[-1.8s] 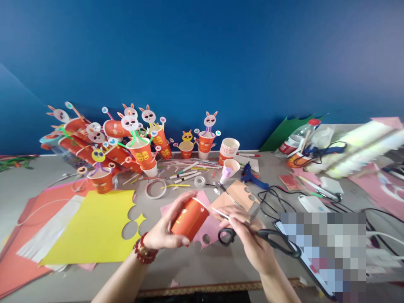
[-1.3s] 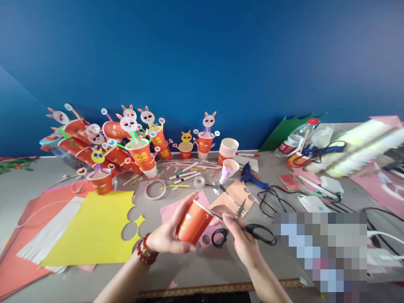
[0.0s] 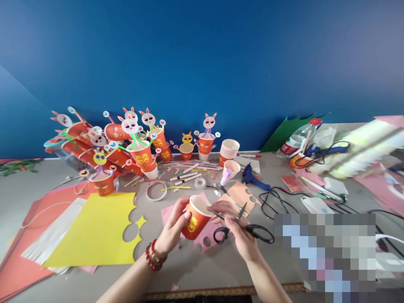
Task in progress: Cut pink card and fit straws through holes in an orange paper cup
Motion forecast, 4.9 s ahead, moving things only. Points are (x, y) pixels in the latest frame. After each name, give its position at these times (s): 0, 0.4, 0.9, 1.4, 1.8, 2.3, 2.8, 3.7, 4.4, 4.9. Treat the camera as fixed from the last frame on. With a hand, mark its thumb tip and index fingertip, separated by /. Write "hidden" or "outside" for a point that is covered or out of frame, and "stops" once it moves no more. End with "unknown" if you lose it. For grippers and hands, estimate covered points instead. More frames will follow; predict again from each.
orange paper cup: (196, 218) (197, 219) (196, 220) (197, 218) (196, 218) (198, 224) (196, 215) (195, 215) (188, 208) (189, 207)
black-handled scissors: (237, 225) (232, 221) (231, 220) (229, 226) (228, 225) (227, 225) (223, 248) (221, 244) (218, 238) (215, 239)
left hand: (189, 212)/(193, 200) (189, 207)/(200, 204) (193, 218)/(200, 205) (197, 222)/(199, 202) (197, 222)/(200, 202) (195, 222)/(198, 215) (194, 216)/(196, 218) (194, 216)/(196, 218) (191, 214)/(193, 218) (190, 212)/(195, 213)
right hand: (226, 216)/(211, 215) (221, 213)/(210, 221) (220, 211)/(209, 218) (217, 218)/(204, 223) (215, 217)/(203, 222) (214, 216)/(206, 227) (212, 232)/(203, 238) (210, 228)/(203, 238) (208, 233)/(196, 227) (205, 225)/(196, 226)

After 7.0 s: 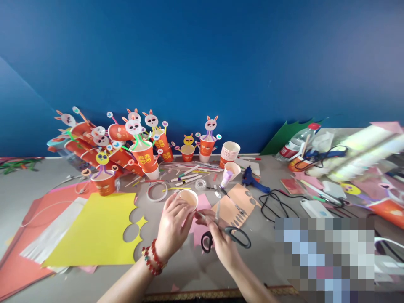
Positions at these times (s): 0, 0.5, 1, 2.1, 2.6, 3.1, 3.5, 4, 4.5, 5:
orange paper cup: (187, 205) (189, 204) (191, 204) (201, 202) (200, 197) (198, 196) (197, 196) (193, 202) (184, 210) (182, 212)
black-handled scissors: hidden (216, 229) (215, 229) hidden (216, 231) (216, 228) (214, 227) (220, 236) (216, 241) (215, 234)
left hand: (191, 212)/(197, 213) (191, 213)/(200, 207) (192, 214)/(199, 209) (194, 217)/(199, 219) (194, 213)/(195, 215) (196, 214)/(199, 212) (195, 213)/(197, 213) (190, 215)/(184, 191) (190, 229)/(190, 201) (193, 226)/(186, 206)

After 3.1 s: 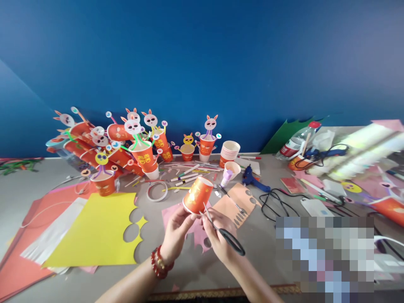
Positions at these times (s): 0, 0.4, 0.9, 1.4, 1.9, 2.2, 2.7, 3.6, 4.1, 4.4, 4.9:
orange paper cup: (198, 196) (197, 196) (193, 202) (184, 210) (182, 212) (181, 211) (181, 214) (182, 207) (182, 211) stops
black-handled scissors: (216, 228) (214, 226) (221, 236) (216, 241) (215, 234) (214, 234) (214, 230) (216, 234) (216, 231) stops
left hand: (196, 214)/(199, 212) (195, 213)/(197, 213) (190, 215)/(184, 191) (190, 229)/(190, 201) (193, 226)/(186, 206) (192, 225)/(186, 202) (193, 230)/(184, 200) (182, 212)/(182, 193) (185, 222)/(181, 194) (186, 224)/(180, 195) (187, 227)/(178, 196)
right hand: (205, 215)/(202, 227) (204, 214)/(200, 226) (207, 222)/(210, 239) (200, 229)/(202, 245) (202, 223)/(198, 242) (201, 224)/(199, 242) (201, 221)/(195, 241) (200, 223)/(204, 241) (201, 220)/(198, 240) stops

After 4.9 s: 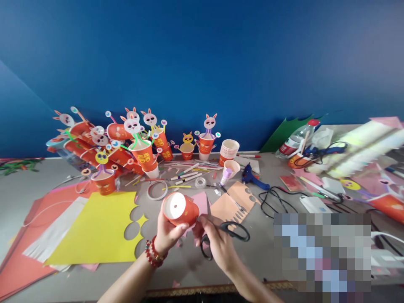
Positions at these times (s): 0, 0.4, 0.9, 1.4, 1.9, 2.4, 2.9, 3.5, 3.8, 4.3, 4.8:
orange paper cup: (182, 210) (184, 214) (185, 212) (187, 209) (185, 208) (184, 211) (186, 214) (189, 217) (186, 213) (181, 208) (180, 208)
black-handled scissors: (215, 226) (220, 232) (220, 225) (219, 221) (217, 228) (212, 235) (212, 243) (215, 251) (212, 235) (224, 234) (222, 236)
left hand: (187, 224)/(178, 194) (181, 236)/(180, 197) (178, 233)/(181, 199) (179, 226)/(185, 195) (185, 213)/(189, 203) (187, 212)/(190, 197) (191, 211)/(192, 198) (196, 212)/(196, 207) (191, 210)/(191, 196) (177, 208)/(186, 200) (176, 212)/(184, 192)
right hand: (202, 217)/(197, 238) (203, 218)/(199, 233) (206, 212)/(201, 230) (207, 212)/(203, 226) (202, 220)/(205, 238) (198, 226)/(206, 243) (197, 229)/(199, 240) (197, 236)/(202, 240) (197, 228)/(203, 245) (207, 223)/(207, 240) (206, 226)/(206, 244)

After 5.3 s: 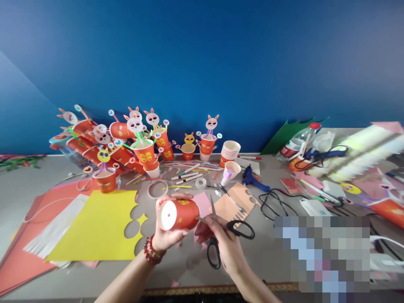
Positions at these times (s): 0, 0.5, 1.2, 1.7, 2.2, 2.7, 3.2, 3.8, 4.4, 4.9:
orange paper cup: (180, 210) (179, 213) (183, 213) (183, 215) (184, 222) (182, 212) (180, 213) (180, 218) (181, 211) (184, 212)
black-handled scissors: (220, 228) (218, 229) (215, 236) (217, 228) (216, 224) (222, 231) (219, 227) (216, 225) (216, 227) (214, 230)
right hand: (207, 216)/(200, 232) (204, 219)/(201, 235) (203, 224)/(206, 241) (204, 221)/(204, 239) (204, 215)/(201, 232) (206, 221)/(200, 235) (206, 216)/(200, 232) (205, 212)/(200, 227) (204, 218)/(200, 227) (201, 221)/(202, 237)

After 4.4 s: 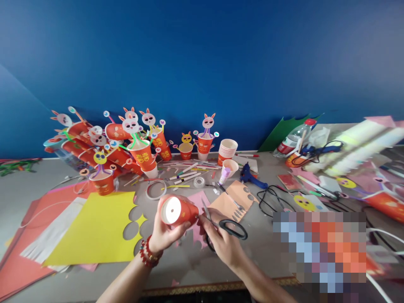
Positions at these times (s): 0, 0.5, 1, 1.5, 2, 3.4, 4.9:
orange paper cup: (179, 211) (182, 212) (166, 200) (173, 203) (178, 206) (174, 200) (194, 214)
black-handled scissors: (215, 226) (212, 229) (239, 230) (235, 234) (221, 233) (216, 215) (218, 210)
left hand: (188, 220)/(176, 197) (188, 219)/(182, 197) (170, 196)/(166, 191) (176, 199)/(172, 190) (180, 203)/(177, 190) (174, 196)/(171, 185) (185, 201)/(193, 200)
right hand: (202, 217)/(198, 226) (199, 220)/(201, 235) (228, 213)/(215, 205) (223, 219)/(212, 209) (208, 221)/(196, 225) (211, 209)/(207, 209) (208, 202)/(196, 199)

